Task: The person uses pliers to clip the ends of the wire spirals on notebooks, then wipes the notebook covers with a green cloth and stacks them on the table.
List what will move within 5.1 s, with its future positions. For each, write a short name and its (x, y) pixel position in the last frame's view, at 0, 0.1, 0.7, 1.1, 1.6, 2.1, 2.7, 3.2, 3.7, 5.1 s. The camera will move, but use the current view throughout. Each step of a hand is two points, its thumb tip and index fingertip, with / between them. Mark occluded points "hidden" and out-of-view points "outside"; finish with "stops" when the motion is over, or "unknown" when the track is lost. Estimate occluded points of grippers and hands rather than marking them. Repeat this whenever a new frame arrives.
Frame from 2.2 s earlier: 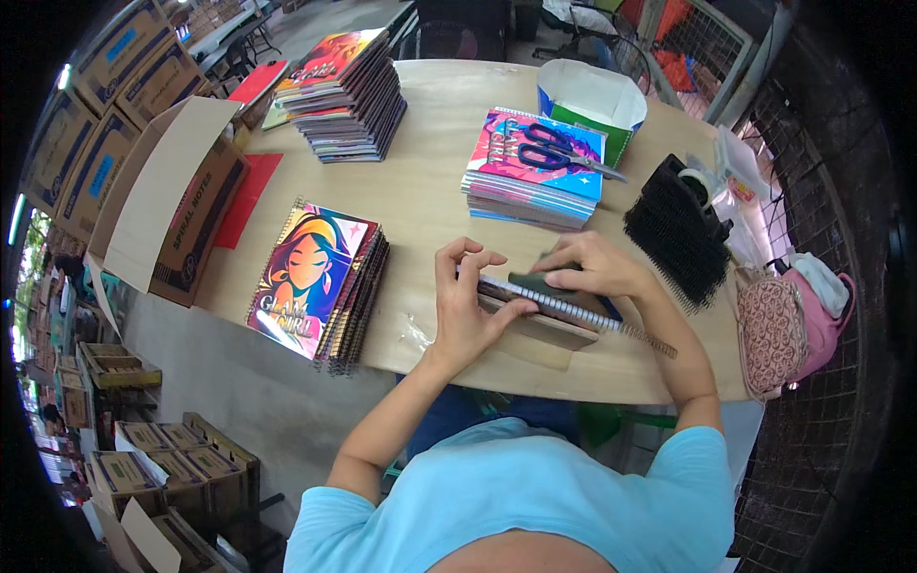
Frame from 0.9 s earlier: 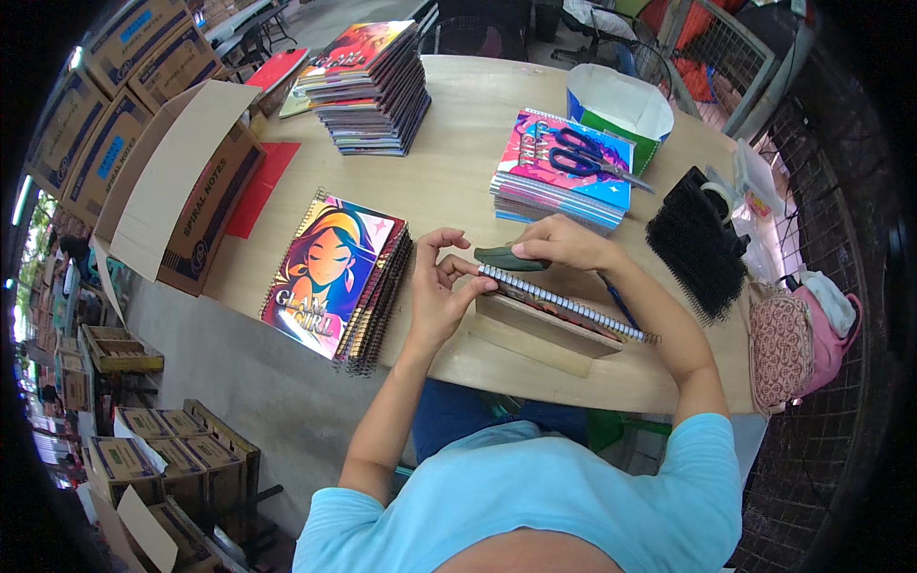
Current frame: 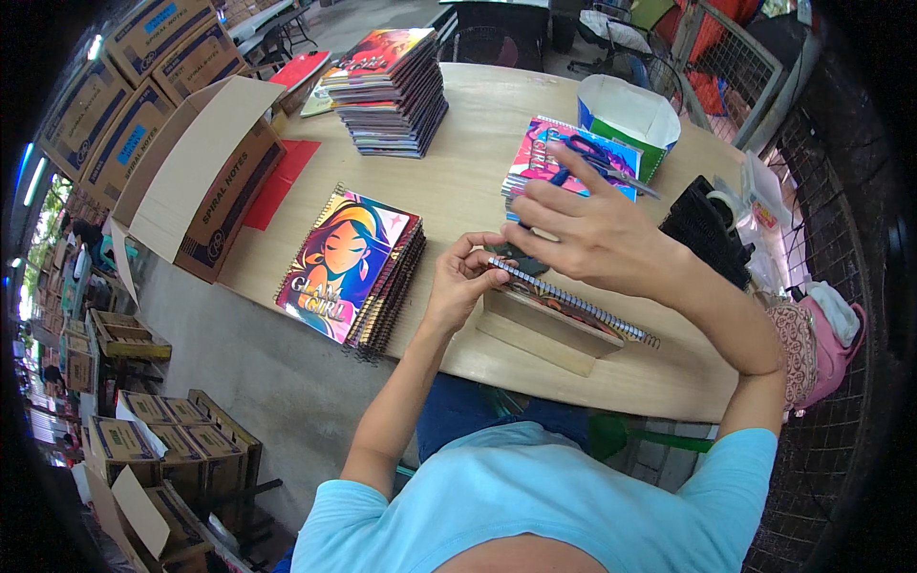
notebook with orange and dark blue cover: (559, 305) (558, 305) (542, 298) (338, 263) stops
pink and blue Glam Girl notebook: (576, 160) (576, 160) (576, 160) (576, 160) (576, 160) (521, 110) (491, 252) (532, 286) (544, 310) (527, 301)
blue-handled pliers: (542, 201) (526, 200) (611, 266) (618, 281) (637, 289) stops
black wire spiral: (573, 301) (575, 301) (552, 291) hidden hidden hidden hidden hidden hidden hidden
left hand: (508, 273)/(498, 238) (509, 274)/(500, 235) (472, 252)/(480, 252) (405, 190)/(398, 191) (503, 154)/(486, 144) (465, 113)/(455, 104) (436, 250)/(425, 223) (470, 279)/(466, 253) (506, 327)/(462, 284) (607, 324)/(607, 313)
right hand: (548, 244)/(524, 227) (537, 243)/(513, 232) (610, 274)/(612, 256) (620, 292)/(626, 269) (632, 195)/(635, 172) (630, 173)/(632, 160) (533, 276)/(539, 257) (572, 307)/(576, 298) (638, 279)/(648, 266) (630, 336)/(625, 321)

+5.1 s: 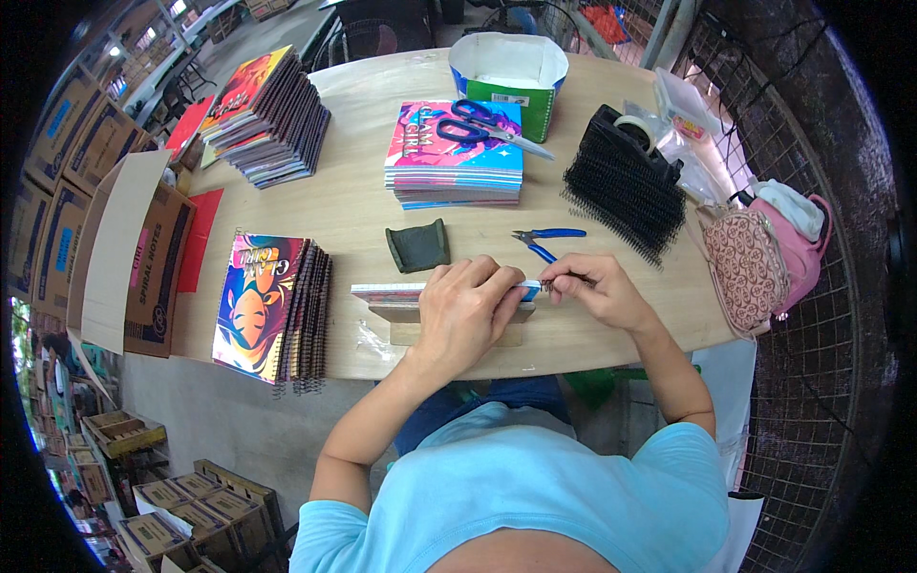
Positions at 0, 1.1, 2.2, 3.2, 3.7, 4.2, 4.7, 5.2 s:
pink and blue Glam Girl notebook: (415, 297) (428, 294) (470, 294) (486, 283) (479, 288) stops
dark green cloth: (418, 245) (407, 251) (504, 252) (469, 251) (461, 244) (428, 244) stops
blue-handled pliers: (542, 241) (542, 241) (542, 241) (542, 241) (542, 241) (542, 241) (543, 230) (329, 213)
black wire spiral: (566, 284) (570, 301) (567, 290) (545, 276) (509, 283) (496, 270) (487, 269) (484, 271)
left hand: (519, 293)/(516, 281) (545, 308)/(536, 289) (468, 293)/(444, 264) (462, 286)/(421, 255) (411, 279)/(393, 263) (411, 281)/(373, 243) (414, 271)/(402, 252) (418, 267)/(395, 230)
right hand: (554, 296)/(544, 283) (412, 272)/(421, 234) (521, 262)/(511, 259) (492, 252)/(485, 241) (491, 221)/(450, 233) (447, 242)/(443, 240) (545, 241)/(551, 213) (413, 236)/(398, 233)

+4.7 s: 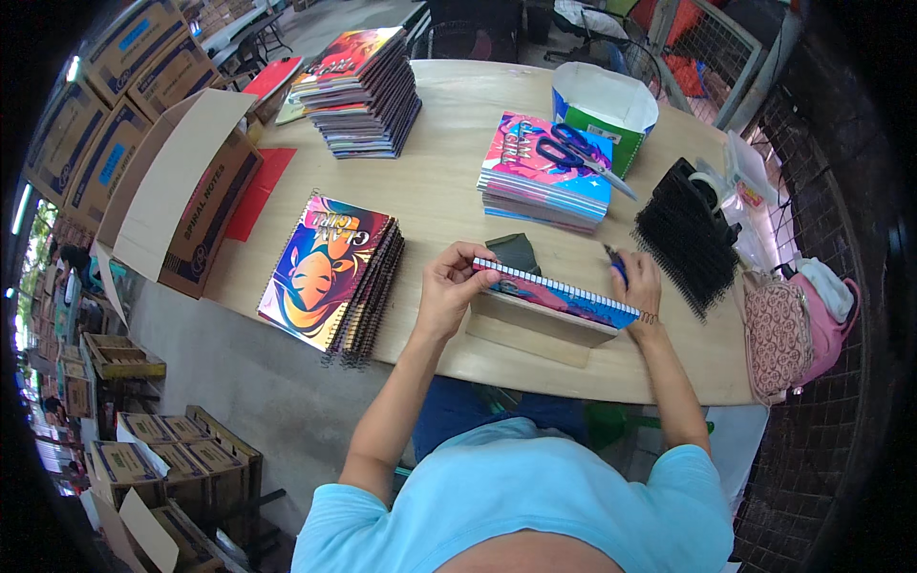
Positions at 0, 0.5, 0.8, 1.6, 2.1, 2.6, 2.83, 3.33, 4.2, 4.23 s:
pink and blue Glam Girl notebook: (556, 297) (559, 297) (561, 298) (340, 244) (322, 266) stops
pink and blue Glam Girl notebook: (547, 159) (547, 159) (547, 159) (547, 159) (547, 159) (540, 155) (507, 106) (458, 244) (541, 286) (548, 288)
blue-handled pliers: (618, 264) (508, 194) (494, 244) (614, 282) (619, 279) stops
wooden slotted stand: (539, 328) (539, 328) (539, 328) (539, 328) (524, 310) stops
left hand: (496, 273)/(488, 252) (501, 271)/(484, 230) (501, 272)/(482, 228) (265, 222)/(265, 210) (322, 230)/(294, 201) (493, 151)/(474, 149) (451, 107)/(443, 99) (406, 260)/(388, 229) (479, 308)/(458, 261) (483, 306)/(458, 258)
right hand: (610, 274)/(621, 250) (518, 240)/(503, 233) (531, 254)/(521, 237) (626, 297)/(623, 262) (585, 307)/(583, 269) (608, 177)/(608, 155) (613, 191)/(615, 167) (543, 249)/(546, 231) (606, 301)/(606, 273) (607, 307)/(609, 278)

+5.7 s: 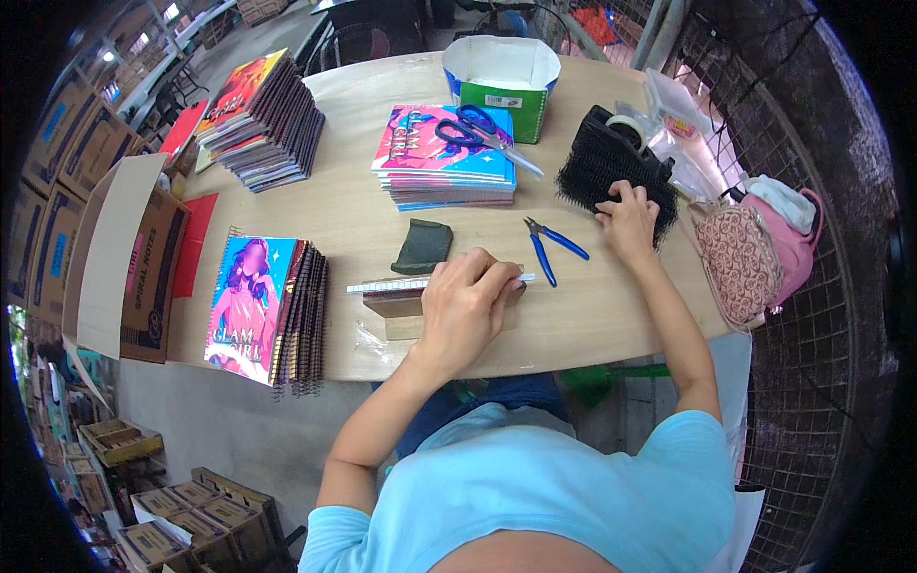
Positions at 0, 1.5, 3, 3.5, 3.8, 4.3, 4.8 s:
black wire spiral: hidden (575, 252) (562, 257) (561, 267) (565, 268) (581, 279) (581, 295)
left hand: (513, 282)/(514, 274) (511, 270)/(510, 262) (515, 272)/(510, 236) (516, 272)/(514, 235) (516, 273)/(515, 235) (527, 287)/(525, 267) (531, 295)/(522, 274)
right hand: (601, 217)/(604, 211) (546, 260)/(541, 252) (541, 272)/(542, 256) (536, 269)/(536, 257) (536, 279)/(540, 258) (521, 215)/(513, 186) (447, 266)/(429, 239)

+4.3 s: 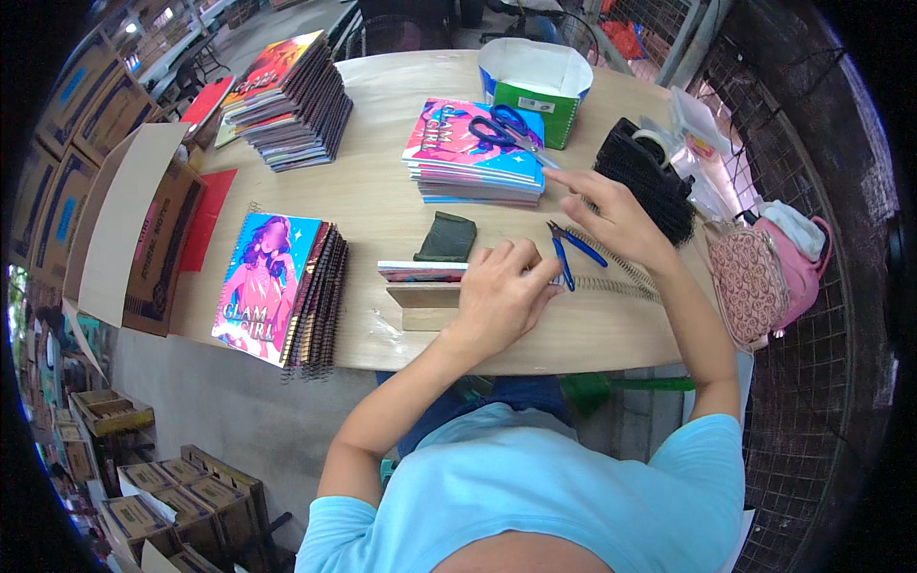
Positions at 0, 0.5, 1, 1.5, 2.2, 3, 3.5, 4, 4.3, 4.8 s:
pink and blue Glam Girl notebook: (451, 274) (447, 274) (481, 275) (483, 271) (501, 274) (490, 269) stops
dark green cloth: (446, 238) (457, 235) (561, 258) (522, 236) (527, 222) (447, 231) (441, 243) (462, 236) stops
blue-handled pliers: (567, 246) (567, 246) (567, 246) (567, 246) (567, 246) (567, 246) (562, 246) (559, 246) (580, 237) (241, 205)
black wire spiral: (605, 285) (603, 300) (575, 283) (587, 270) (555, 265) (512, 261) (508, 260) (501, 259) stops
left hand: (551, 289)/(552, 268) (554, 296)/(547, 275) (504, 279)/(494, 264) (485, 277)/(470, 235) (474, 270)/(439, 254) (420, 268)/(394, 239) (424, 269)/(395, 230) (428, 257)/(419, 239) (429, 258)/(410, 228) (431, 257)/(409, 220)
right hand: (552, 218)/(545, 189) (470, 262)/(453, 233) (571, 244)/(546, 249) (535, 244)/(524, 239) (523, 233)/(496, 241) (455, 239)/(454, 232) (454, 237)/(455, 226) (560, 269)/(564, 238) (580, 244)/(588, 222) (442, 222)/(422, 216)

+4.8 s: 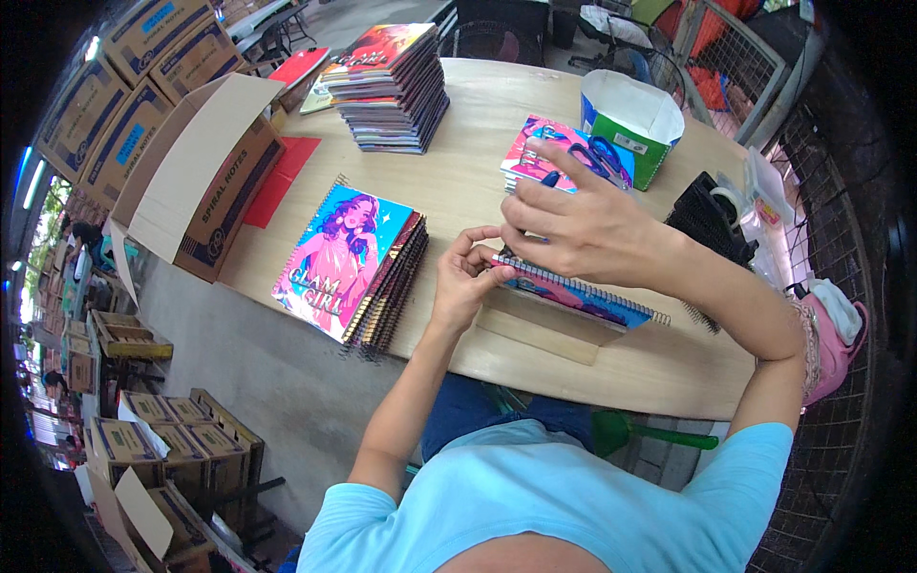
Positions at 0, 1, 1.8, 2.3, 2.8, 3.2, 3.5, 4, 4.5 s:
pink and blue Glam Girl notebook: (573, 294) (337, 245) (338, 261) stops
pink and blue Glam Girl notebook: (570, 158) (570, 158) (565, 163) (556, 153) (496, 252) (491, 256) (568, 297) (557, 302) (535, 301)
blue-handled pliers: (536, 198) (614, 290) (635, 292) stops
black wire spiral: hidden hidden hidden hidden hidden hidden hidden (674, 283) (664, 315)
left hand: (514, 270)/(498, 229) (411, 132)/(402, 126) (526, 143)/(498, 131) (460, 151)/(443, 143) (446, 249)/(424, 213) (461, 269)/(424, 224) (505, 309)/(481, 256) (591, 331)/(596, 291) (617, 318)/(622, 310)
right hand: (542, 240)/(525, 230) (616, 294)/(623, 277) (631, 199)/(637, 182) (623, 196)/(634, 173) (547, 264)/(555, 250) (547, 276)/(557, 263) (619, 322)/(621, 282) (650, 260)/(653, 256) (640, 321)/(639, 308)

